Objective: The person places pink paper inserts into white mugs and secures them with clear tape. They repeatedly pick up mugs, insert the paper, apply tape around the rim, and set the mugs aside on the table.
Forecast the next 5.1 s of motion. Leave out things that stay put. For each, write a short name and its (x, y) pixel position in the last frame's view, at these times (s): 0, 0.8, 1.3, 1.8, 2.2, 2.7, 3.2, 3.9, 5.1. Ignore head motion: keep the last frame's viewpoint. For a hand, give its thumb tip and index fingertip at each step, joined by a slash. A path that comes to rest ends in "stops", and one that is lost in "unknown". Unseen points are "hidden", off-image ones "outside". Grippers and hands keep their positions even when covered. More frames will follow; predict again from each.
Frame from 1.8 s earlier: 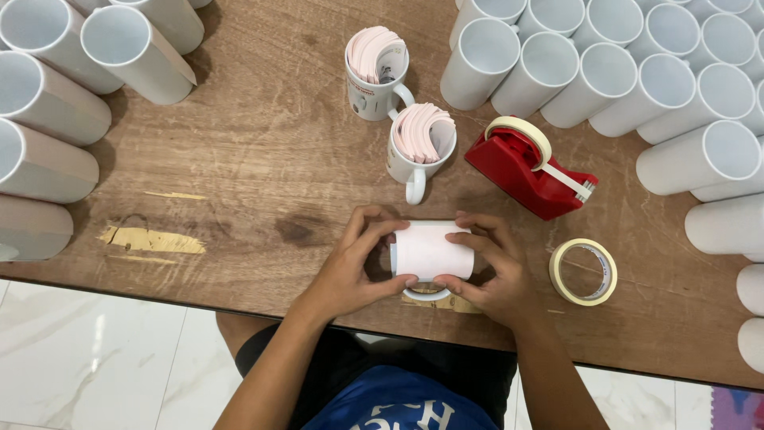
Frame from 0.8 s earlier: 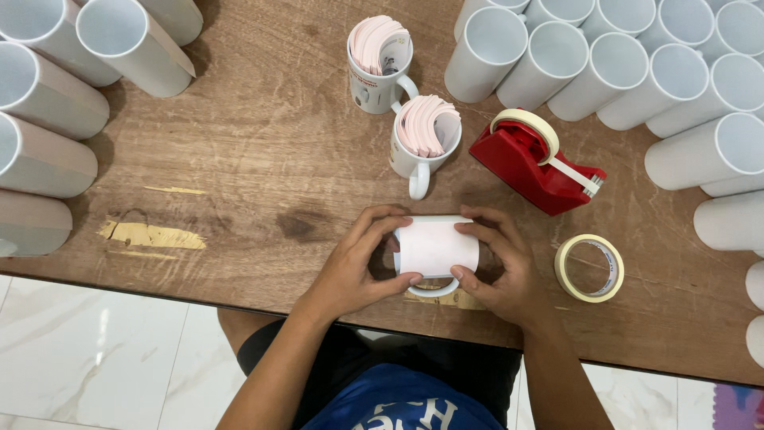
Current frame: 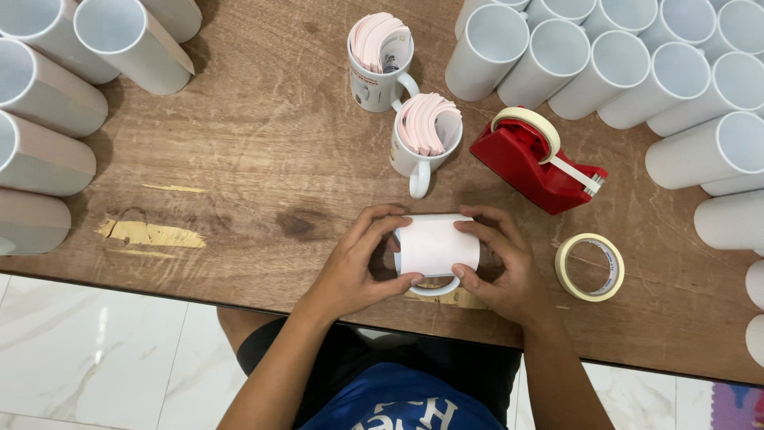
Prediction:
right hand: (454, 269)/(457, 225) (454, 270)/(458, 226) (453, 271)/(459, 226) (451, 270)/(458, 227) (560, 228)/(572, 203) (585, 174)/(580, 166) (591, 175)/(594, 176) (605, 191)/(621, 190) (473, 216)/(473, 210)

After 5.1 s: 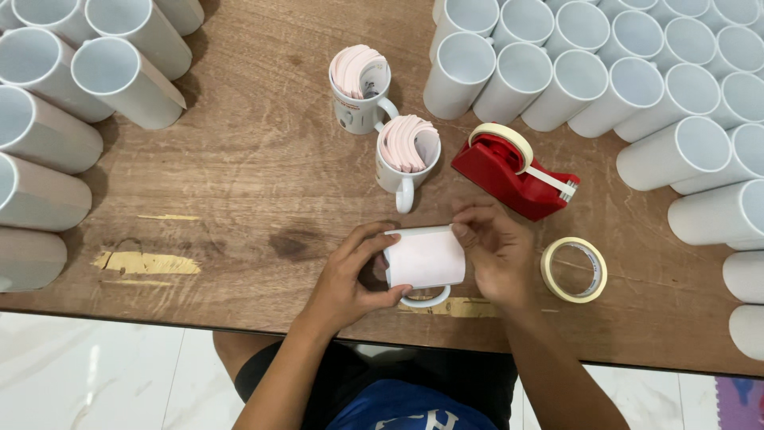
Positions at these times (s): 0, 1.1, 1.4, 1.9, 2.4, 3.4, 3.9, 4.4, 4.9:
right hand: (455, 226)/(455, 221) (416, 237)/(419, 228) (417, 235)/(422, 214) (412, 231)/(426, 220) (452, 251)/(456, 217) (573, 179)/(567, 180) (583, 198)/(603, 180) (595, 210)/(595, 198) (492, 271)/(494, 273)

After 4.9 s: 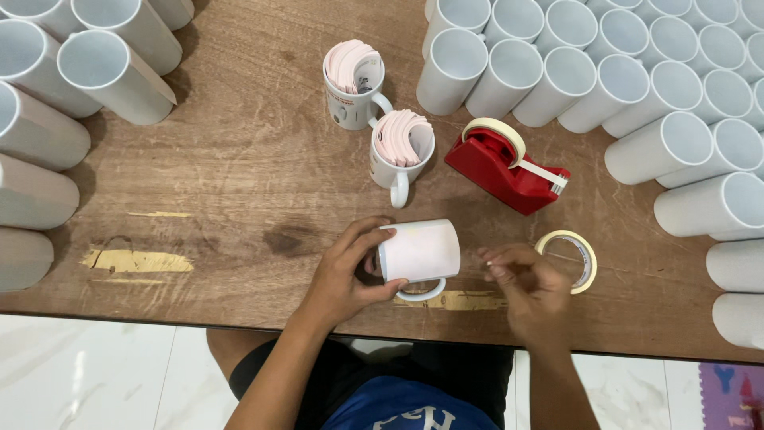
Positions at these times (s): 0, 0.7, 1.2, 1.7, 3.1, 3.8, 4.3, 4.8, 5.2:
white mug wrapped in pink paper: (419, 251) (419, 251) (419, 250) (420, 249) (419, 248) (390, 263) (354, 265) (235, 229) (179, 194)
left hand: (408, 284)/(397, 230) (405, 283)/(393, 237) (405, 282)/(393, 236) (405, 283)/(393, 233) (407, 283)/(382, 215) (359, 299)/(383, 287) (334, 314)/(355, 294) (218, 268)/(182, 246) (148, 230)/(119, 210)
right hand: (488, 262)/(490, 264) (433, 286)/(459, 271) (430, 277)/(461, 271) (428, 275)/(457, 271) (430, 278)/(452, 269) (441, 294)/(455, 257) (377, 290)/(368, 289) (234, 262)/(232, 258) (168, 227)/(160, 220)

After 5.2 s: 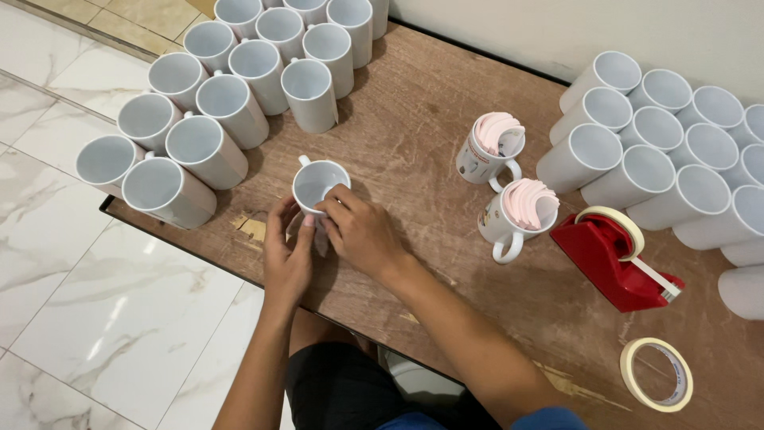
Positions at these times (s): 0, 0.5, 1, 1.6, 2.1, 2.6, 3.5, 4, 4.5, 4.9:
white mug wrapped in pink paper: (322, 195) (295, 145) (289, 133) (280, 136) stops
white ceramic mug: (745, 293) (745, 293) (745, 293) (745, 293) (745, 293) (745, 293) (760, 287) (746, 329) (719, 344) (722, 352)
left hand: (310, 217)/(293, 195) (287, 171)/(261, 144) (288, 170)/(271, 155) (290, 177)/(267, 165) (446, 277)/(433, 245) (718, 401)/(709, 364) outside (677, 366)/(685, 349) (671, 355)/(692, 316) (682, 356)/(706, 312)
right hand: (324, 220)/(321, 212) (294, 165)/(286, 154) (280, 150)/(277, 140) (272, 154)/(266, 122) (425, 251)/(415, 227) (682, 355)/(688, 338) outside outside outside outside

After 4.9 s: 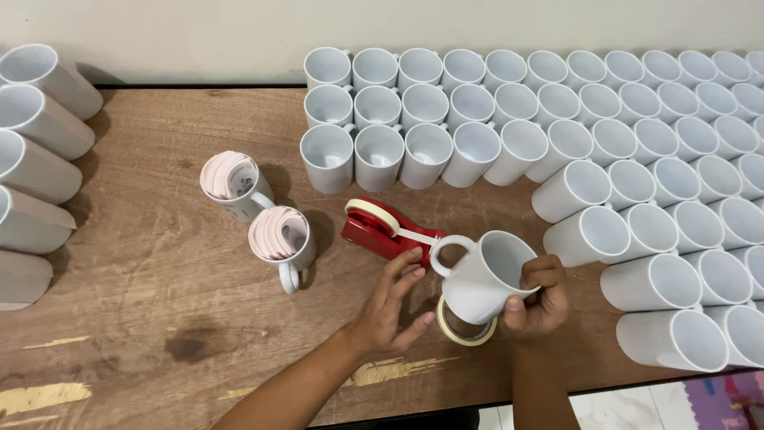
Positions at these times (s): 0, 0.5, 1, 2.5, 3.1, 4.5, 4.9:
white ceramic mug: (489, 277) (465, 303) (450, 311) (380, 325) (341, 349) (343, 351) (362, 336)
pink paper sheet: hidden hidden hidden hidden (279, 241) (363, 323) (354, 350)
left hand: (434, 314)/(424, 272) (413, 344)/(409, 282) (400, 335)/(403, 296) (370, 375)/(351, 322) (338, 388)/(345, 394) (340, 381)/(312, 353) (351, 360)/(327, 321)
right hand: (514, 294)/(522, 291) (504, 302)/(497, 293) (486, 306)/(483, 298) (404, 311)/(381, 304) (286, 259)/(282, 248) (359, 318)/(361, 258) (343, 352)/(349, 328)

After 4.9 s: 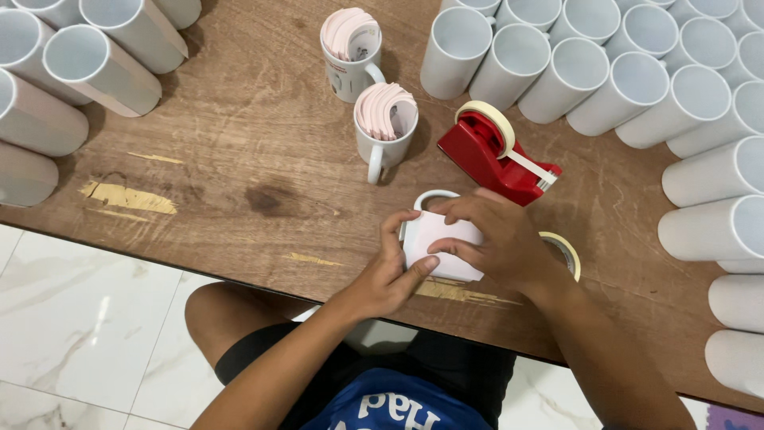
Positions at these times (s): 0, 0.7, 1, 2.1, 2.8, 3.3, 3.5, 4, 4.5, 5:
pink paper sheet: (443, 247) (448, 251) (448, 253) (447, 257) (449, 260) stops
left hand: (427, 260)/(413, 216) (427, 277)/(426, 233) (427, 277)/(424, 232) (426, 285)/(418, 233) (425, 286)/(420, 237) (425, 288)/(420, 239) (424, 289)/(420, 240) stops
right hand: (429, 246)/(445, 223) (458, 285)/(453, 243) (457, 288)/(453, 242) (462, 288)/(459, 240) stops

